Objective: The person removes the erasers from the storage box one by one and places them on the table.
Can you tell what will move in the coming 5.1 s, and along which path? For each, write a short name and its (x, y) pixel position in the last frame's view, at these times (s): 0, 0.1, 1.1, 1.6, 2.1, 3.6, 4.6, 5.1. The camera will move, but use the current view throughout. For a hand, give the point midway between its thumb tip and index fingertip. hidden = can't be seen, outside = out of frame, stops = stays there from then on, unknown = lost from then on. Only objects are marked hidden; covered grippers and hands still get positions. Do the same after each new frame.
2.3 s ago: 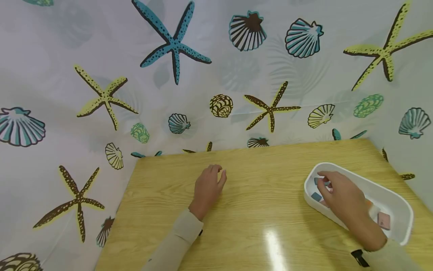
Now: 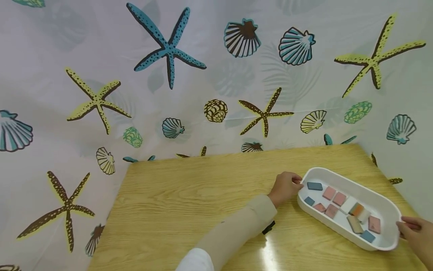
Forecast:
white plastic storage box: (349, 209) (349, 209) (326, 197) (305, 190) (287, 188) (251, 183) stops
left hand: (300, 181) (299, 180) (280, 178) (262, 177) (247, 179) (216, 184) (215, 172) (215, 174)

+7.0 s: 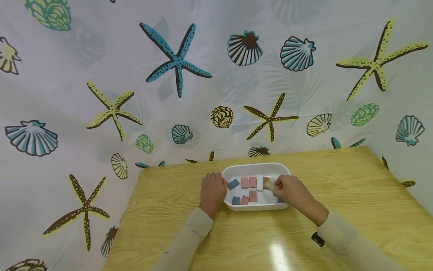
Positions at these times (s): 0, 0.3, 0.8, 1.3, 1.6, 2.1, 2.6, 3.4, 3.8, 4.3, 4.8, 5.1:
tan eraser: (271, 186) (281, 187) (305, 205) (310, 224) (309, 229) (309, 229) (309, 232) stops
right hand: (274, 187) (283, 188) (304, 206) (310, 224) (309, 228) (309, 231) (300, 213) (260, 193) (253, 195) (251, 194) (251, 191) (254, 189)

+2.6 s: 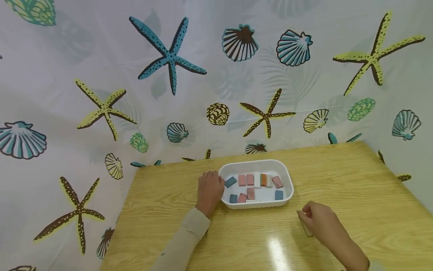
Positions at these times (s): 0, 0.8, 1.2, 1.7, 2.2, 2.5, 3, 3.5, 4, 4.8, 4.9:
pink eraser: (251, 193) (251, 193) (251, 193) (249, 193) (249, 189) (251, 187) (256, 183) (268, 190) (283, 204) (298, 224) (298, 224)
right hand: (297, 210) (257, 190) (251, 193) (248, 192) (249, 189) (251, 187) (260, 184) (268, 189) (280, 201) (295, 223) (296, 224)

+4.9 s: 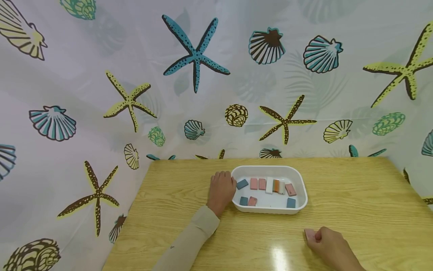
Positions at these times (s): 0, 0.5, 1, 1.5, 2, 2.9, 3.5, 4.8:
long white eraser: (269, 184) (269, 184) (269, 184) (269, 184) (269, 184) (268, 183) (267, 184) (288, 191)
right hand: (307, 235) (308, 238) (306, 237) (300, 212) (277, 194) (266, 188) (267, 187) (290, 198)

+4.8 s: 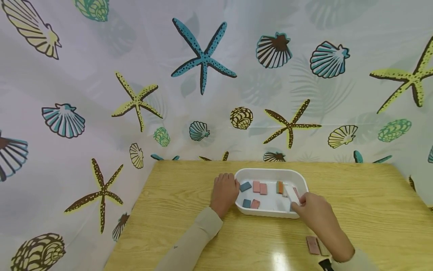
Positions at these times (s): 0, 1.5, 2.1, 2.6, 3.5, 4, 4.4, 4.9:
long white eraser: (292, 195) hidden (330, 241) (327, 240) (321, 235) stops

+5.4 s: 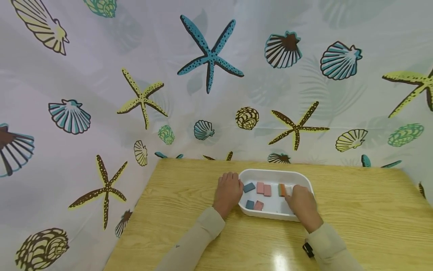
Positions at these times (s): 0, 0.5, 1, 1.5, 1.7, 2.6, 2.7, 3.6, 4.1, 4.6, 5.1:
small off-white eraser: (289, 190) (296, 193) (305, 214) (306, 236) (305, 242) (302, 245) stops
right hand: (287, 195) (296, 195) (305, 216) (305, 237) (303, 243) (301, 245) (301, 245) (304, 232) (300, 213) (287, 196) (283, 193)

